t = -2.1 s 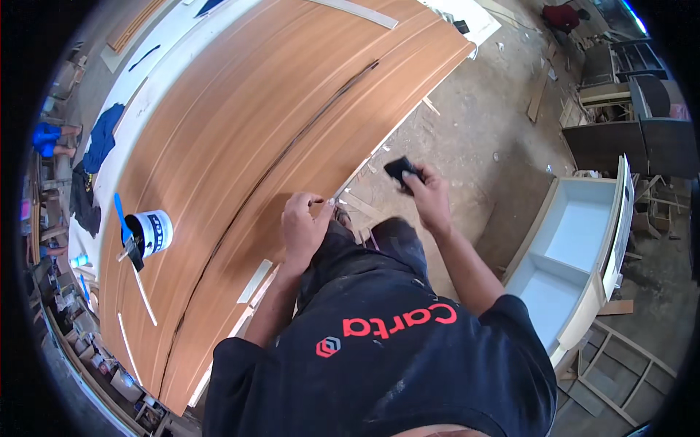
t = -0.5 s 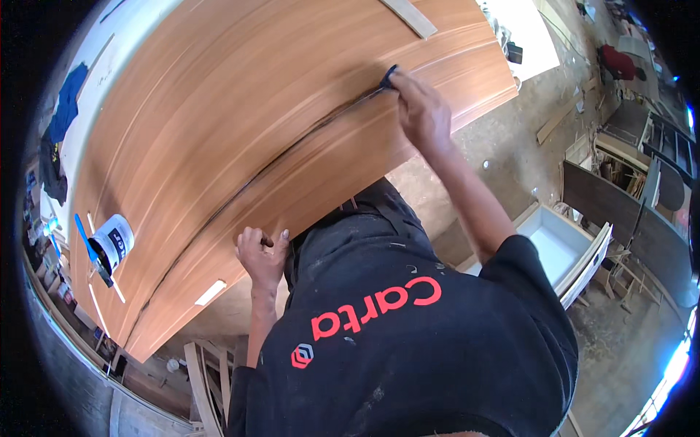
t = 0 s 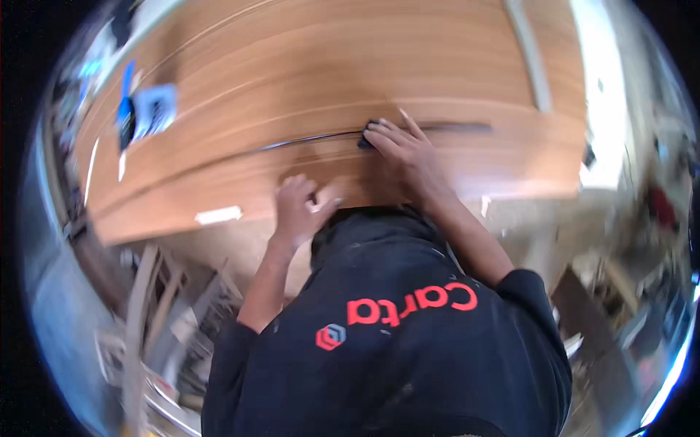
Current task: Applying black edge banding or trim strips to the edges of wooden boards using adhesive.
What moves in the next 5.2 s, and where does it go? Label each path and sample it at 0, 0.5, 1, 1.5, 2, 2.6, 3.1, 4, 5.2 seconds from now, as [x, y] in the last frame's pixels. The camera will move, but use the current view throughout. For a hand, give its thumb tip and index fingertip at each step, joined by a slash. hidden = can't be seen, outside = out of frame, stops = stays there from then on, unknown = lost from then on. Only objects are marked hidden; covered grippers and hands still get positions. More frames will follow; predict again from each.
small black pad: [369, 137] [307, 198] hidden hidden hidden hidden [362, 255] [400, 267] [482, 188]
white tub of black adhesive with stir stick: [150, 114] [150, 114] [150, 114] [150, 114] [148, 112] [188, 92] [439, 53] [466, 45] [473, 39]
blue-handled paintbrush: [126, 107] [126, 107] [126, 107] [126, 107] [136, 101] [175, 73] [442, 26] [467, 13] [489, 8]
left hand: [335, 201]/[314, 203] [286, 178]/[301, 164] [230, 220]/[239, 217] [234, 242]/[241, 240] [238, 245]/[246, 246] [253, 236]/[263, 235] [348, 239]/[358, 235] [387, 253]/[391, 250] [480, 166]/[480, 166]
right hand: [381, 148]/[370, 134] [317, 196]/[291, 188] [189, 98]/[194, 103] [153, 82]/[164, 79] [161, 97]/[121, 99] [224, 78]/[160, 58] [457, 64]/outside [481, 58]/outside outside/[518, 4]

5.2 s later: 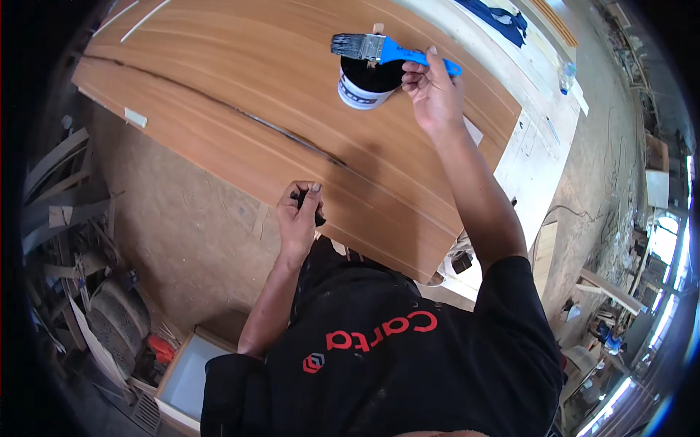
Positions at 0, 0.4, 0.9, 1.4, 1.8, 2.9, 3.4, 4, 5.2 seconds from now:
small black pad: [310, 208] [312, 167] [311, 121] [313, 95] [330, 90] [338, 78] [340, 74] hidden [308, 316]
white tub of black adhesive with stir stick: [367, 79] [367, 79] [367, 79] [367, 79] [369, 76] [373, 76] [371, 77] [368, 81] [355, 101]
blue-handled paintbrush: [386, 50] [399, 51] [369, 51] [370, 52] [382, 61] [451, 60] [435, 100] [473, 124] [320, 109]
left hand: [316, 185]/[319, 189] [326, 149]/[325, 156] [330, 107]/[326, 118] [336, 84]/[332, 94] [351, 81]/[342, 94] [351, 74]/[345, 80] [354, 76]/[346, 84] [354, 77]/[348, 77] [298, 306]/[305, 309]
right hand: [443, 47]/[422, 60] [409, 29]/[407, 41] [359, 51]/[375, 64] [363, 48]/[378, 59] [386, 45]/[390, 56] [481, 49]/[477, 66] [457, 104]/[452, 97] [493, 130]/[482, 133] [315, 109]/[316, 103]

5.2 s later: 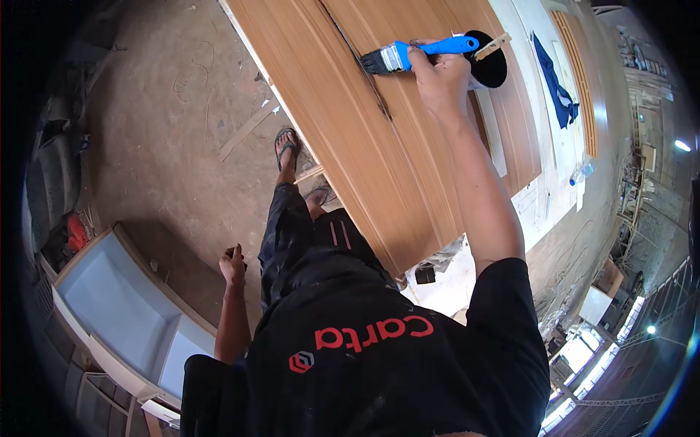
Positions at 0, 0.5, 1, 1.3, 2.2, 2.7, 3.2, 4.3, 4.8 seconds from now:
small black pad: [240, 260] [244, 255] hidden hidden [240, 251] [239, 249] [238, 248] [238, 242] [236, 240]
blue-handled paintbrush: [407, 55] [398, 44] [412, 67] [405, 57] [418, 89] [430, 121] [425, 122] [435, 147] [443, 178]
right hand: [410, 50]/[410, 46] [400, 40]/[401, 36] [416, 59]/[416, 54] [409, 54]/[409, 49] [421, 88]/[424, 82] [429, 119]/[432, 113] [423, 125]/[426, 119] [431, 154]/[438, 148] [437, 176]/[444, 170]

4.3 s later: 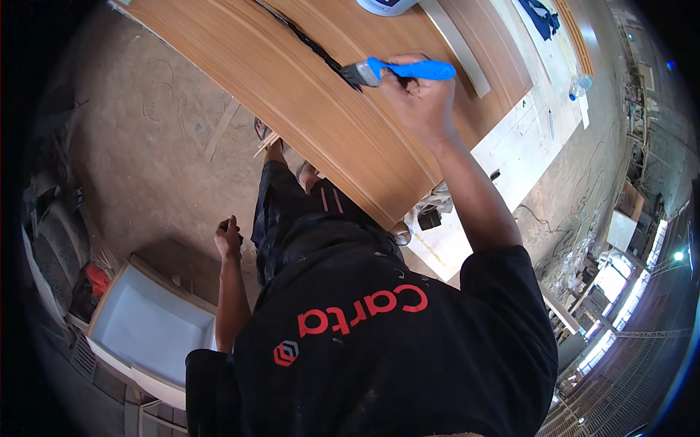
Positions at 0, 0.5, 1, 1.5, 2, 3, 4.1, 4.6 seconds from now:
small black pad: [235, 233] [233, 232] [233, 229] [235, 229] [235, 228] [230, 214] [234, 229] [228, 212]
blue-handled paintbrush: [383, 71] [406, 102] [404, 102] [413, 112] [437, 154] [463, 202] [435, 151] [460, 199]
left hand: [229, 217]/[233, 223] [229, 216]/[233, 221] [229, 213]/[232, 219] [231, 212]/[233, 217] [232, 209]/[235, 215] [231, 190]/[232, 197] [229, 208]/[232, 216] [227, 190]/[229, 197]
right hand: [381, 79]/[387, 71] [398, 102]/[403, 93] [399, 106]/[404, 98] [413, 119]/[420, 110] [433, 159]/[441, 150] [458, 208]/[465, 201] [432, 157]/[438, 149] [455, 206]/[462, 199]

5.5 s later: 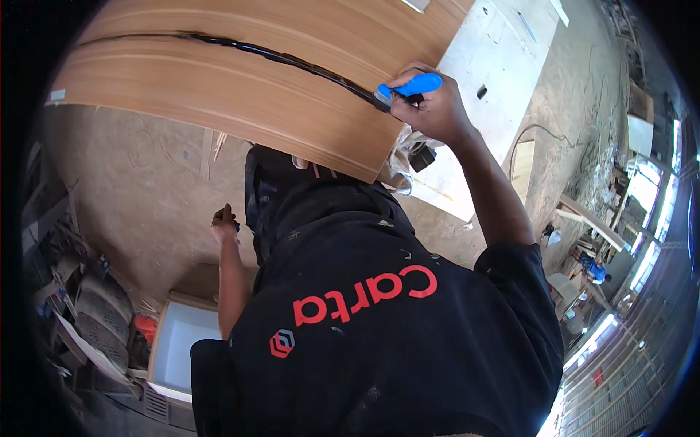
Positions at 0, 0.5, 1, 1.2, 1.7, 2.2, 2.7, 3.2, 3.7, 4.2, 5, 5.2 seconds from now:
small black pad: [233, 224] [243, 238] [236, 240] [233, 241] [226, 241] [223, 241] [219, 236] [190, 208] [139, 182] [194, 129] [185, 108] [185, 115]
blue-handled paintbrush: [394, 93] [305, 41] [224, 14] [203, 12] [165, 9] [144, 8] [145, 16] outside outside outside stops
left hand: [225, 205]/[229, 211] [232, 224]/[238, 228] unknown
right hand: [391, 102]/[392, 91] [301, 48]/[302, 42] [214, 23]/[222, 17] [191, 20]/[200, 13] [152, 16]/[160, 9] [129, 25]/[132, 14] [137, 21]/[146, 14] unknown

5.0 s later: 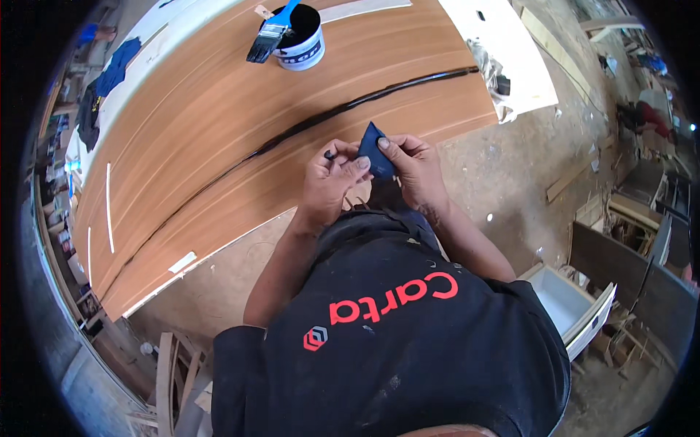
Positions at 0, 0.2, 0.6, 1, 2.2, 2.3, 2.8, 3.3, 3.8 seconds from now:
small black pad: [375, 152] [379, 156] [455, 118] [464, 89] [466, 80] [463, 80] [446, 84] [426, 88] [408, 95]
left hand: [356, 159]/[359, 154] [352, 157]/[358, 154] [339, 157]/[342, 154] [317, 172]/[320, 169] [316, 176]/[319, 174] unknown
right hand: [386, 146]/[377, 146] [383, 153]/[377, 148] [450, 120]/[447, 114] [471, 93]/[475, 84] [466, 90]/[470, 80] [462, 91]/[466, 80] [446, 95]/[450, 85] [426, 101]/[432, 89] [409, 107]/[415, 93]

